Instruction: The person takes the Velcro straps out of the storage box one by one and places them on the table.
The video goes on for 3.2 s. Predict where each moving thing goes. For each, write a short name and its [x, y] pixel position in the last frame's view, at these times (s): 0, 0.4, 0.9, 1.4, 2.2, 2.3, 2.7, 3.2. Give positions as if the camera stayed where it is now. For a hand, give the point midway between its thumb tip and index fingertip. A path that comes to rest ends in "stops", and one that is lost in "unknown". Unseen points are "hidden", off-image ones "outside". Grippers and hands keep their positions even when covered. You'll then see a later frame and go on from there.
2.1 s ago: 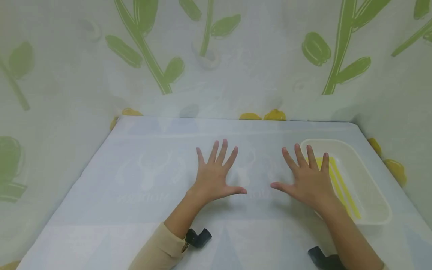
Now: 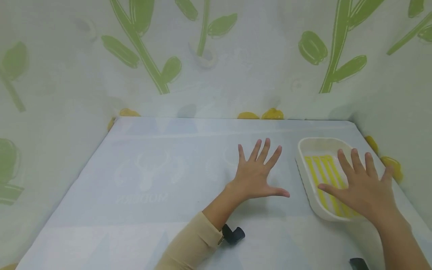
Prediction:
white plastic storage box: [342, 178] [342, 178] [342, 178] [342, 178] [340, 179] [340, 179] [338, 178] [333, 176]
left hand: [284, 171] [294, 167] [307, 172] [319, 176] [323, 185] [322, 186] [318, 186] [315, 185]
right hand: [329, 168] [341, 170] [355, 177] [369, 187] unknown

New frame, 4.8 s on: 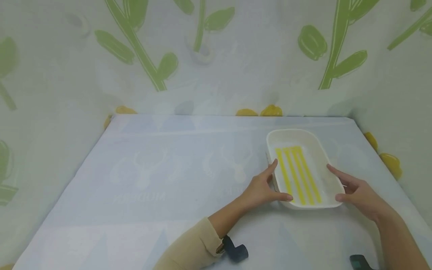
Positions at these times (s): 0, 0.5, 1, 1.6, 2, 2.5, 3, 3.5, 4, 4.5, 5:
white plastic storage box: [304, 169] [296, 168] [287, 168] [273, 169] [266, 170] [255, 171] [249, 173] [244, 173] stops
left hand: [284, 178] [275, 177] [265, 178] [251, 180] [243, 180] [231, 182] [224, 185] [218, 183] [214, 182] [206, 158] [225, 139]
right hand: [329, 180] [319, 180] [309, 181] [296, 181] [288, 182] [277, 184] [270, 186] [265, 186] stops

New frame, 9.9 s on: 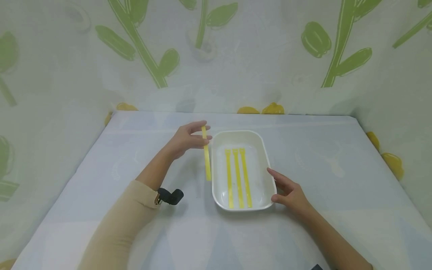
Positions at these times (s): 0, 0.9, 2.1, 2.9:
yellow Velcro strap: [207, 153] [193, 178] stops
left hand: [207, 132] [196, 157] [196, 163] [200, 155]

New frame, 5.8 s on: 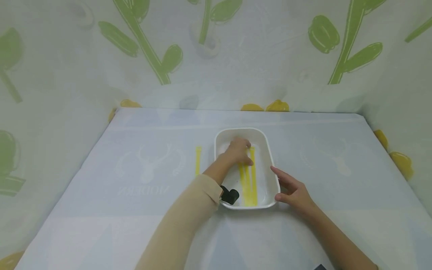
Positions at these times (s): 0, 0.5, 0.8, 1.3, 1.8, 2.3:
yellow Velcro strap: [254, 176] [259, 176] [259, 176] [260, 175] [262, 166] [260, 159]

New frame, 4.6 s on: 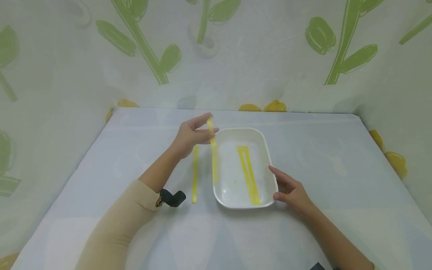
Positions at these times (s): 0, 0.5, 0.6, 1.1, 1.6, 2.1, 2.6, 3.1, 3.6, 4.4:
yellow Velcro strap: [214, 151] [193, 157] [191, 160] [184, 172] [184, 177] stops
left hand: [212, 124] [192, 133] [190, 135] [186, 148] [188, 153] [186, 155] [186, 157] [187, 156] [194, 145] [211, 129]

